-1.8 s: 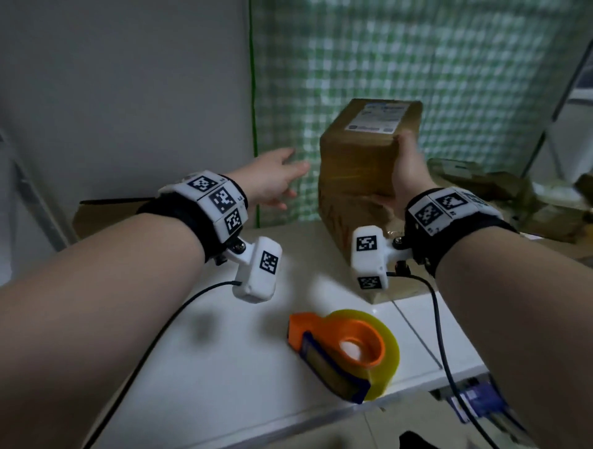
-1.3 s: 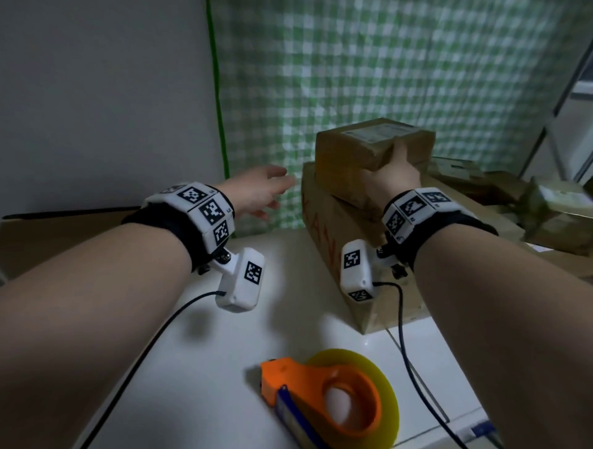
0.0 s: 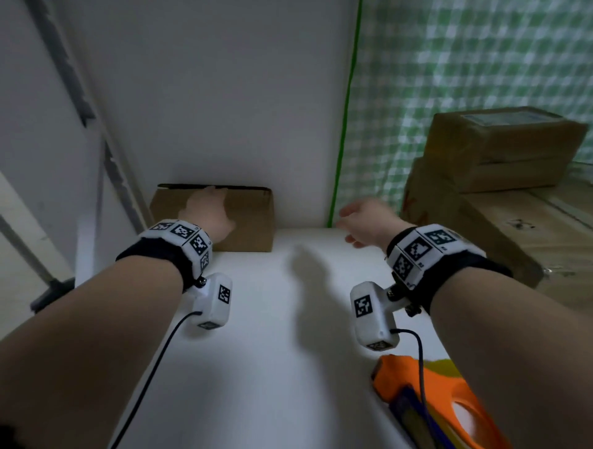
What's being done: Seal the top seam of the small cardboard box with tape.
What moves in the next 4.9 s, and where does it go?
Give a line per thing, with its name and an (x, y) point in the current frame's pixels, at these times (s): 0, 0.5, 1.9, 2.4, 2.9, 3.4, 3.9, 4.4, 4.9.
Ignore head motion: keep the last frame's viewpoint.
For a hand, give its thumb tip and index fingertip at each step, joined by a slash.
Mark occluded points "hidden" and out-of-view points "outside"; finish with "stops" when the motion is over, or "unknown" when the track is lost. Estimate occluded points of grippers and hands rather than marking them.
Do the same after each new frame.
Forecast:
orange and blue tape dispenser: (440, 407) (440, 407) (440, 407) (440, 398) (443, 349) (421, 258) (379, 291) (377, 292) (359, 293)
long narrow plain cardboard box: (218, 218) (216, 219) (237, 260) (293, 363) (283, 366) (328, 382) (312, 372) (317, 368) (315, 363)
left hand: (234, 221)/(223, 189) (223, 235)/(222, 193) (254, 278)/(256, 222) (305, 387)/(315, 290) (292, 387)/(265, 287) (332, 427)/(317, 309) (289, 337)/(245, 294) (246, 319)/(224, 288) (226, 325)/(231, 293)
right hand: (338, 219)/(340, 215) (301, 238)/(304, 231) (344, 277)/(348, 277) outside/(455, 436) (454, 369)/(478, 386) (483, 223)/(466, 261) (393, 260)/(385, 285) (390, 257)/(384, 283) (353, 268)/(364, 295)

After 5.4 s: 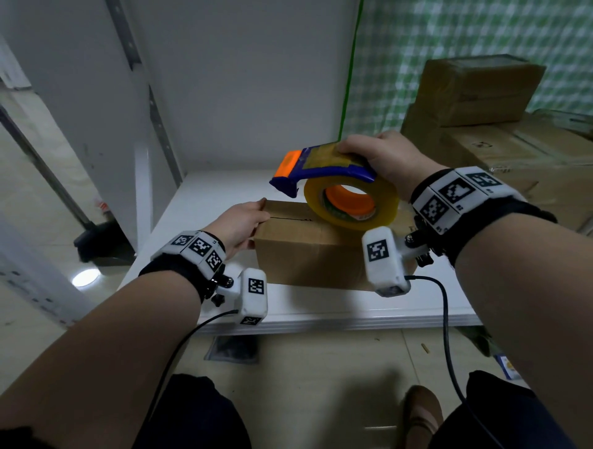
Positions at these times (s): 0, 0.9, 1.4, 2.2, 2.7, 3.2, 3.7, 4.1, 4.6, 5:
orange and blue tape dispenser: (344, 187) (337, 194) (339, 191) (344, 199) (331, 204) (313, 214) (318, 214) stops
long narrow plain cardboard box: (329, 249) (341, 257) stops
left hand: (271, 216)/(278, 202) (265, 202)/(271, 202) (272, 198)/(276, 205) (246, 211)/(249, 211) (246, 215)/(246, 223) (252, 222)/(255, 229) (258, 226)/(262, 233) (239, 202)/(243, 209) (243, 218)/(247, 227) (267, 229)/(267, 240)
right hand: (330, 146)/(343, 164) (310, 150)/(331, 169) (314, 149)/(334, 168) (322, 153)/(337, 179) (301, 162)/(320, 179) (298, 167)/(313, 164) (297, 173)/(314, 169) stops

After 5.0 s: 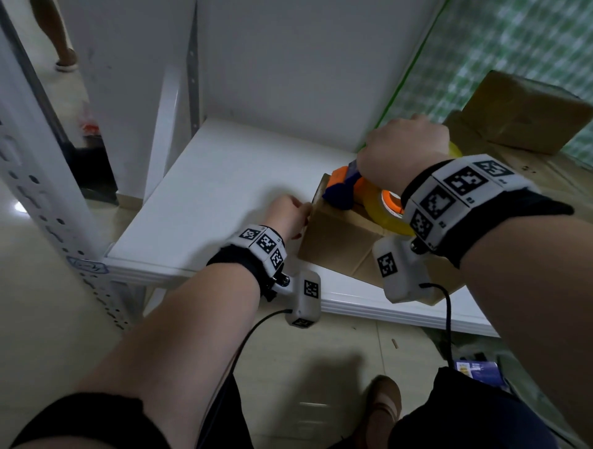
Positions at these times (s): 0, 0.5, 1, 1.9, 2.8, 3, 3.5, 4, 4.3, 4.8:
orange and blue tape dispenser: (378, 199) (379, 198) (379, 198) (417, 188) (489, 213) (477, 209) (474, 203) (494, 224) (493, 225) (463, 215)
long narrow plain cardboard box: (359, 242) (361, 243) (358, 243) (362, 249) (371, 251) (362, 249) (337, 237) (339, 233) (338, 233) (330, 231)
left hand: (308, 200)/(307, 211) (317, 184)/(327, 191) (334, 211)/(334, 215) (375, 223)/(355, 186) (408, 253)/(385, 211) (387, 246)/(373, 205) (346, 233)/(347, 197) (366, 243)/(350, 185) (384, 236)/(353, 183) (404, 257)/(385, 186)
right hand: (375, 144)/(382, 151) (374, 144)/(383, 146) (372, 142)/(385, 149) (427, 133)/(414, 158) (499, 160)/(491, 187) (489, 154)/(473, 183) (482, 150)/(466, 178) (488, 176)/(487, 196) (484, 173)/(490, 196) (476, 170)/(493, 189)

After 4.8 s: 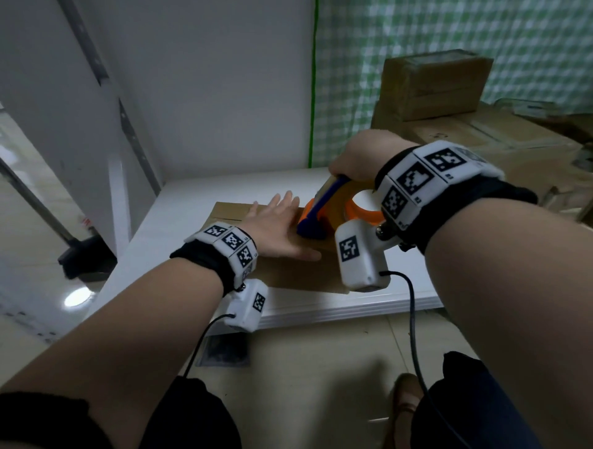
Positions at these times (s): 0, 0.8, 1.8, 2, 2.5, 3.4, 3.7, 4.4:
orange and blue tape dispenser: (345, 206) (378, 210) (431, 251) (410, 255) (375, 268) (410, 278) (413, 278) (384, 279)
long narrow plain cardboard box: (278, 250) (289, 245) (300, 240) (285, 238) (269, 229) (274, 230) (273, 229) (270, 227)
left hand: (320, 257)/(300, 198) (331, 255)/(313, 200) (342, 243)/(324, 197) (348, 260)/(331, 203) (308, 260)/(321, 202) (307, 262)/(314, 200) (307, 261)/(313, 200) (316, 219)/(313, 199)
right hand: (342, 165)/(357, 177) (358, 170)/(377, 181) (410, 208)/(422, 229) (393, 210)/(406, 232) (365, 228)/(377, 255) (393, 239)/(397, 261) (395, 238)/(404, 261) (361, 238)/(382, 257)

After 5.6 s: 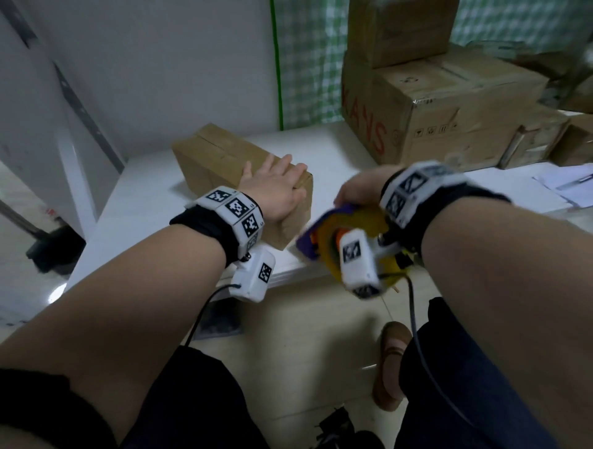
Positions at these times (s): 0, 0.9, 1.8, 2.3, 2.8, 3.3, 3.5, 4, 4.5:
orange and blue tape dispenser: (345, 239) (376, 181) (353, 178) (344, 210) (349, 207) stops
long narrow plain cardboard box: (243, 181) (246, 186) (267, 179) (264, 176) (268, 187) (273, 215) (274, 213) (276, 203) (278, 206)
left hand: (303, 187)/(301, 162) (283, 215)/(286, 164) (264, 216)/(273, 169) (270, 186)/(265, 168) (272, 200)/(250, 164) (279, 221)/(259, 208) (280, 216)/(254, 196) (274, 186)/(254, 134) (273, 173)/(259, 153)
right hand: (332, 205)/(342, 204) (352, 156)/(383, 164) (348, 170)/(366, 176) (337, 220)/(364, 219) (273, 182)/(299, 144) (280, 217)/(302, 206) (282, 211)/(304, 170) (275, 191)/(275, 131) (270, 171)/(279, 140)

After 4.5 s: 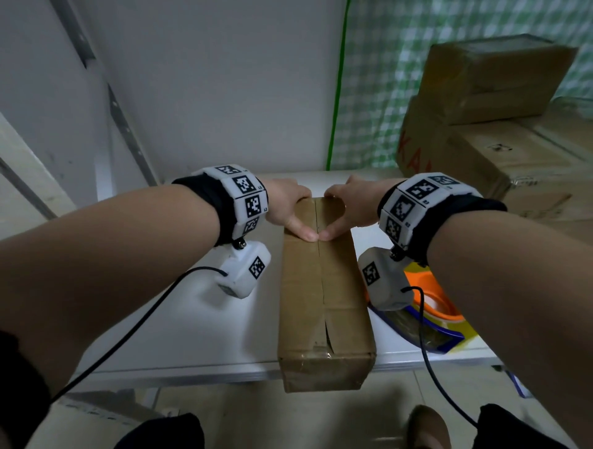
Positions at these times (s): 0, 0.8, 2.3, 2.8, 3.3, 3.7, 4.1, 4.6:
orange and blue tape dispenser: (428, 307) (417, 313) (414, 277) (423, 308) (466, 357) (448, 358) (431, 375) (418, 357)
long narrow plain cardboard box: (323, 293) (327, 306) (319, 306) stops
left hand: (321, 245)/(305, 208) (351, 321)/(335, 238) (303, 187)/(315, 218) (304, 233)/(302, 239) (260, 273)/(257, 287) (256, 273)/(253, 293) (245, 284)/(246, 305) (266, 297)/(263, 318)
right hand: (318, 240)/(330, 197) (369, 276)/(410, 276) (414, 196)/(422, 226) (394, 222)/(399, 244) (403, 262)/(421, 275) (379, 264)/(417, 278) (359, 272)/(405, 294) (355, 271)/(404, 285)

